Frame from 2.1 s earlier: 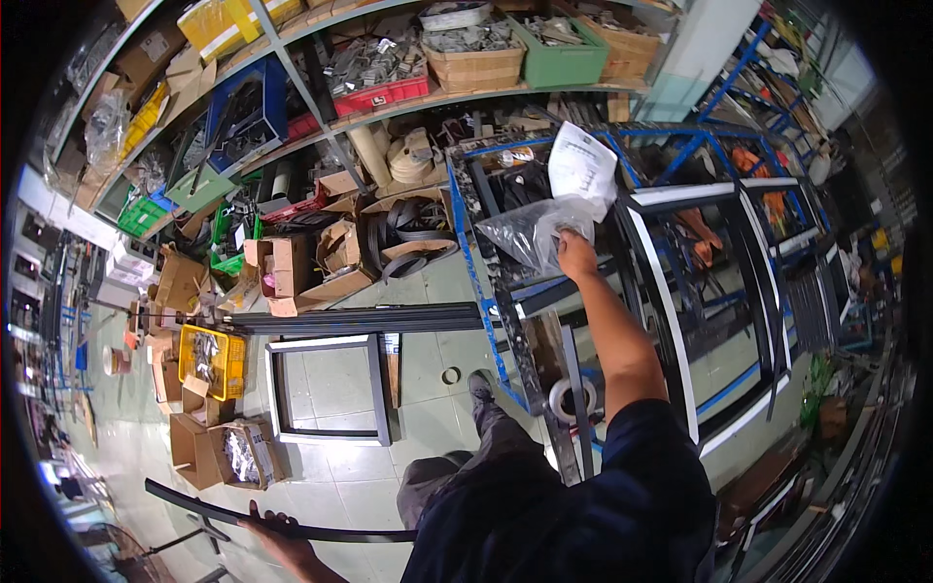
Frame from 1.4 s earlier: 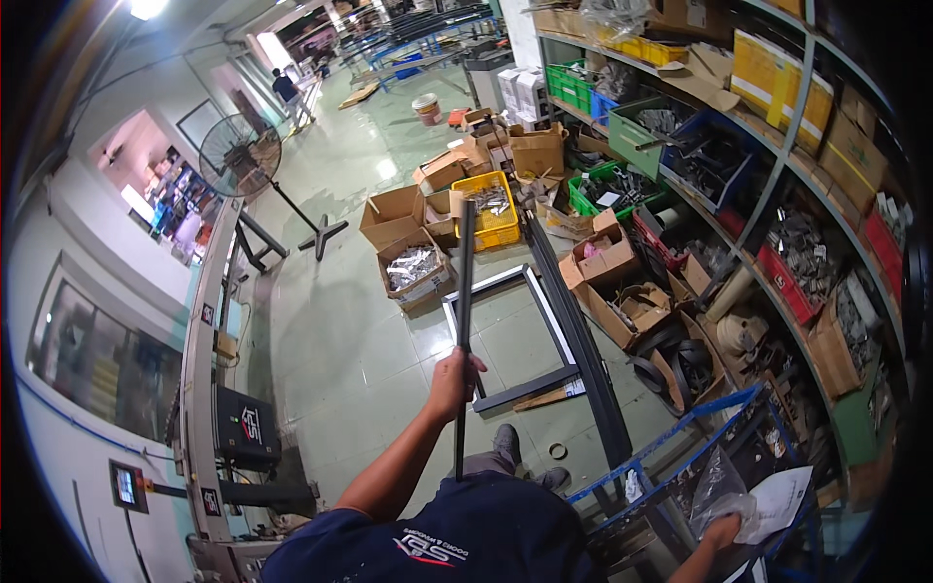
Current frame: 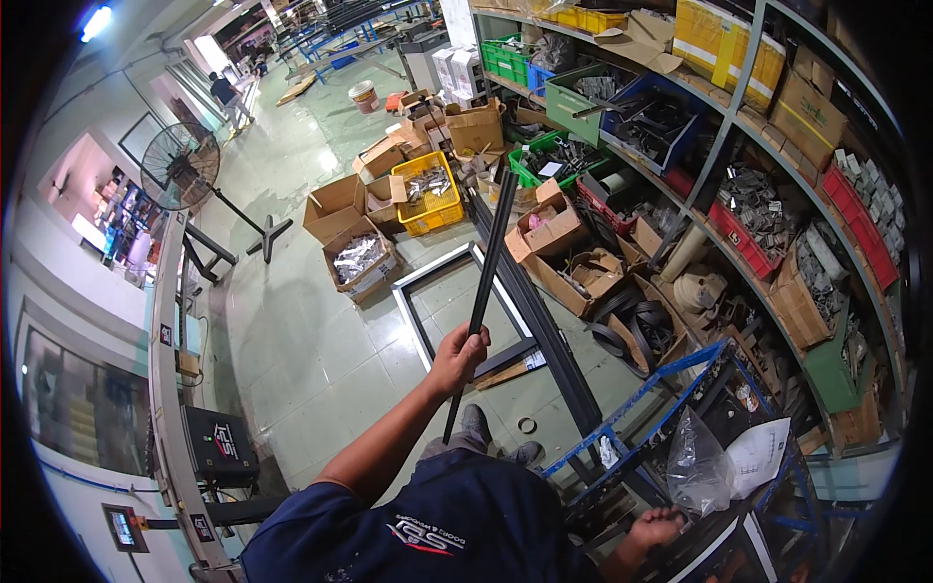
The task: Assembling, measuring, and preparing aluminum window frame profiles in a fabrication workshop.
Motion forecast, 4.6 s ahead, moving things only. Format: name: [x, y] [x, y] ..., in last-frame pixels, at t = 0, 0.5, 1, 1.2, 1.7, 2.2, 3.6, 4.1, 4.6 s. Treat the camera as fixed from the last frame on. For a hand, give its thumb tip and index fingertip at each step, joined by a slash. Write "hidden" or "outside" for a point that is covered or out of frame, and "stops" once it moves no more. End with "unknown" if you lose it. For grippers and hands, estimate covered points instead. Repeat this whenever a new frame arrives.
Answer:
black glazing bead strip: [483, 299] [488, 363] [506, 378] [498, 380] [414, 348] [439, 373] outside outside outside
small black plastic clip: hidden [559, 413] [531, 411] hidden hidden hidden hidden hidden hidden
left hand: [475, 334]/[487, 342] [474, 370]/[495, 378] [493, 400]/[513, 405] [482, 406]/[508, 408] [308, 296]/[364, 310] [360, 224]/[385, 271] outside outside/[675, 582] [663, 576]/[679, 567]
right hand: [682, 511]/[675, 505] [564, 424]/[557, 398] [498, 401]/[506, 387] [491, 400]/[507, 396] [520, 459]/[513, 454] [487, 491]/[503, 486] outside outside outside

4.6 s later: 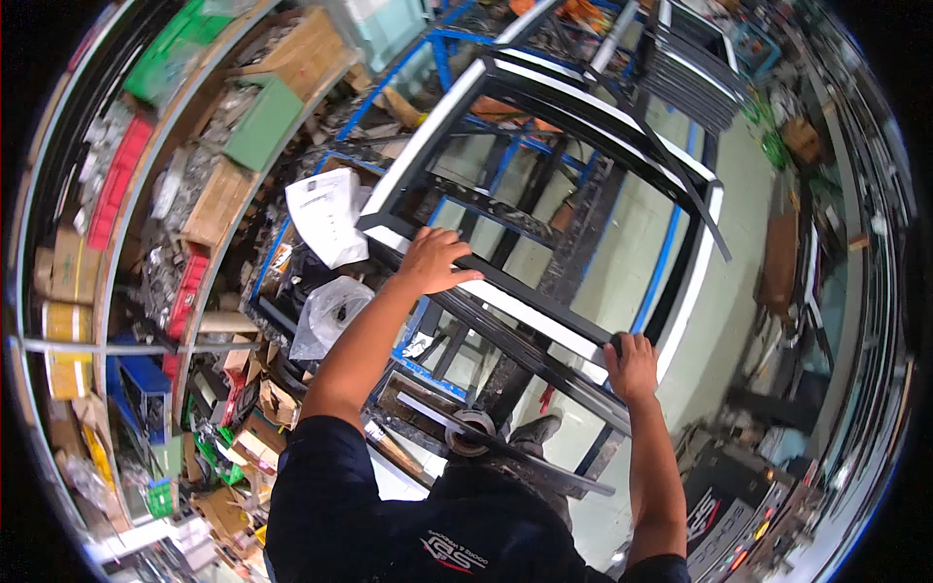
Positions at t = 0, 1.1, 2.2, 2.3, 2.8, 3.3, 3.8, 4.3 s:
black glazing bead strip: [497, 278] [530, 298] [505, 285] [506, 287] [520, 296] [522, 301] [514, 297] [533, 303]
left hand: [478, 277]/[465, 255] [407, 261]/[404, 227] [386, 249]/[390, 218] [387, 250]/[391, 219] [389, 255]/[397, 224] [412, 273]/[415, 235] [423, 277]/[413, 240] [464, 298]/[459, 259]
right hand: [608, 347]/[619, 339] [571, 337]/[596, 338] [570, 335]/[586, 334] [570, 335]/[587, 337] [577, 352]/[589, 345] [575, 366]/[599, 345] [577, 370]/[603, 347] [574, 361]/[605, 345]

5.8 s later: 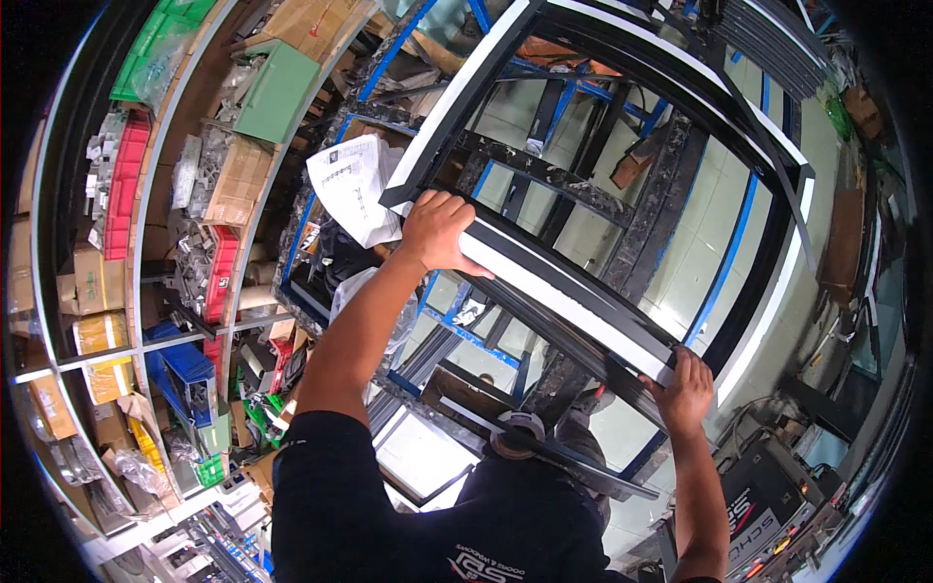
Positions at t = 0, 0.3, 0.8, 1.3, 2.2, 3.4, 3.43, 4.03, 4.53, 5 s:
black glazing bead strip: [554, 274] [560, 279] [563, 271] [551, 244] [580, 283] [594, 298] [576, 292] [589, 267] stops
black glazing bead strip: [764, 143] [764, 143] [764, 143] [764, 143] [764, 143] [804, 215] [777, 196] [782, 160] [784, 294] [813, 364]
left hand: [487, 271]/[464, 224] [476, 276]/[463, 226] [492, 276]/[478, 220] [553, 316]/[552, 232] [554, 310]/[527, 261] [539, 300]/[534, 249] [544, 299]/[540, 246] [380, 300]/[375, 294] [389, 279]/[384, 275] [392, 274]/[378, 279]
right hand: [647, 381]/[681, 349] [637, 382]/[672, 353] [641, 374]/[676, 346] [363, 194]/[374, 151] [640, 377]/[684, 352] [802, 255]/[834, 254] [802, 249]/[828, 245] [786, 320]/[791, 317] [715, 458]/[714, 454] [717, 466]/[709, 474]

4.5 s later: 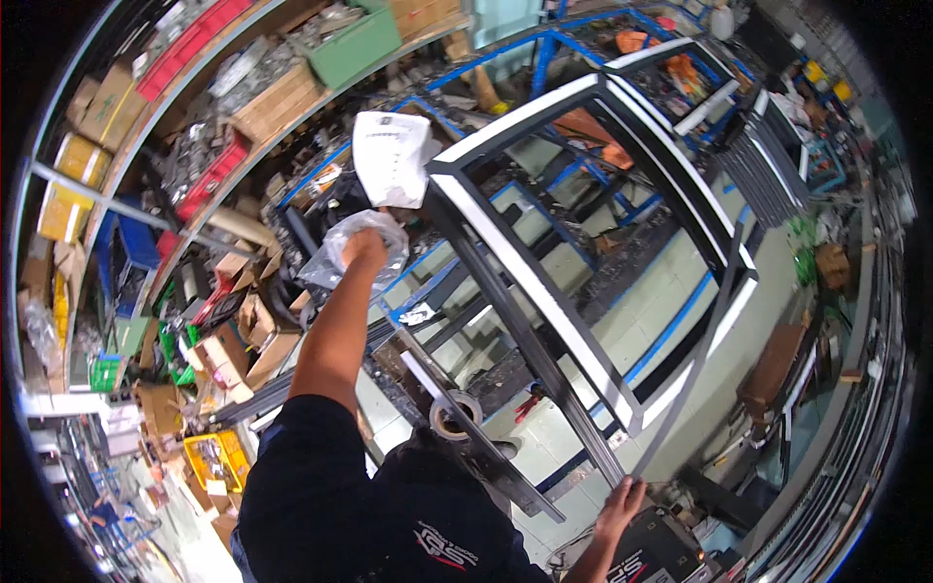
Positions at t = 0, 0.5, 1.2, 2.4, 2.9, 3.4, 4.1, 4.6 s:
black glazing bead strip: [710, 332] [731, 385] [707, 405] [609, 485] [563, 535] [573, 541] outside outside
left hand: [376, 246]/[371, 241] [381, 242]/[364, 242] [449, 342]/[447, 340] outside outside outside outside outside
right hand: [631, 478]/[629, 478] [635, 482]/[626, 490] [583, 505]/[580, 510] outside outside outside outside outside/[551, 576]

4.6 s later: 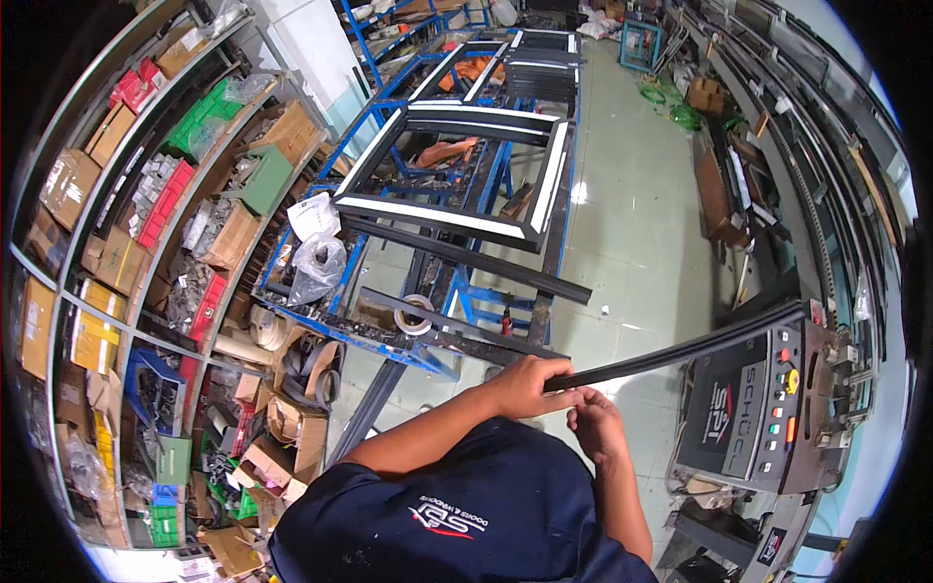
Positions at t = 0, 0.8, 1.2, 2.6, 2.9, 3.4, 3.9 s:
black glazing bead strip: [641, 364] [546, 357] [549, 367] [684, 406] [731, 410] [629, 219] [611, 169]
left hand: [577, 401]/[566, 388] [546, 369]/[540, 390] [552, 364]/[546, 388] [664, 410]/[653, 420] [703, 411]/[689, 423] [624, 179]/[630, 198] [610, 157]/[609, 166]
right hand: [583, 401]/[578, 390] [554, 450]/[546, 445] [563, 469]/[559, 462] [691, 418]/[697, 414] [728, 414]/[751, 418] [672, 347]/[676, 343] [707, 250]/[707, 251]

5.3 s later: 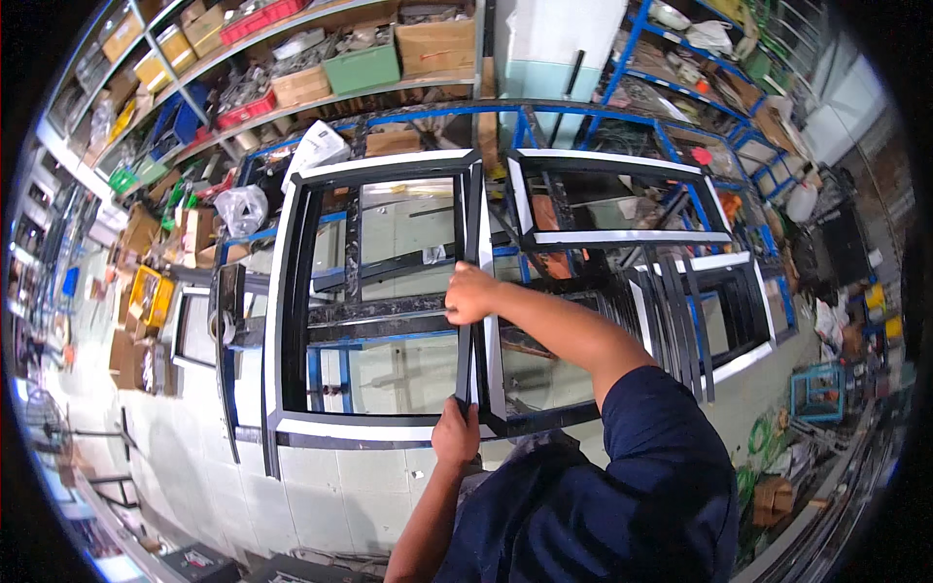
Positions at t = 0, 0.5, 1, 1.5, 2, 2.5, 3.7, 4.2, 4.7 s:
black glazing bead strip: [293, 291] [293, 291] [293, 291] [293, 291] [293, 291] [293, 291] [275, 294] [262, 311] [147, 421]
black glazing bead strip: [466, 299] [465, 281] [465, 280] [466, 275] [465, 278] [471, 299] [480, 263] [449, 247] [320, 347]
large black and white aluminum window frame: [382, 291] [382, 291] [382, 291] [382, 291] [382, 291] [382, 291] [378, 293] [352, 306] [211, 407]
left hand: [474, 406]/[458, 408] [480, 390]/[471, 401] [501, 399]/[468, 406] [498, 401]/[472, 407] [497, 402]/[474, 409] [426, 468]/[403, 468] [303, 385]/[275, 379] [280, 398]/[265, 385] [228, 529]/[206, 518]
right hand: [452, 317]/[462, 310] [457, 305]/[463, 300] [462, 326]/[466, 309] [464, 322]/[473, 305] [463, 322]/[474, 310] [471, 299]/[480, 264] [505, 304]/[527, 277] [500, 330]/[524, 303] [388, 402]/[405, 353]

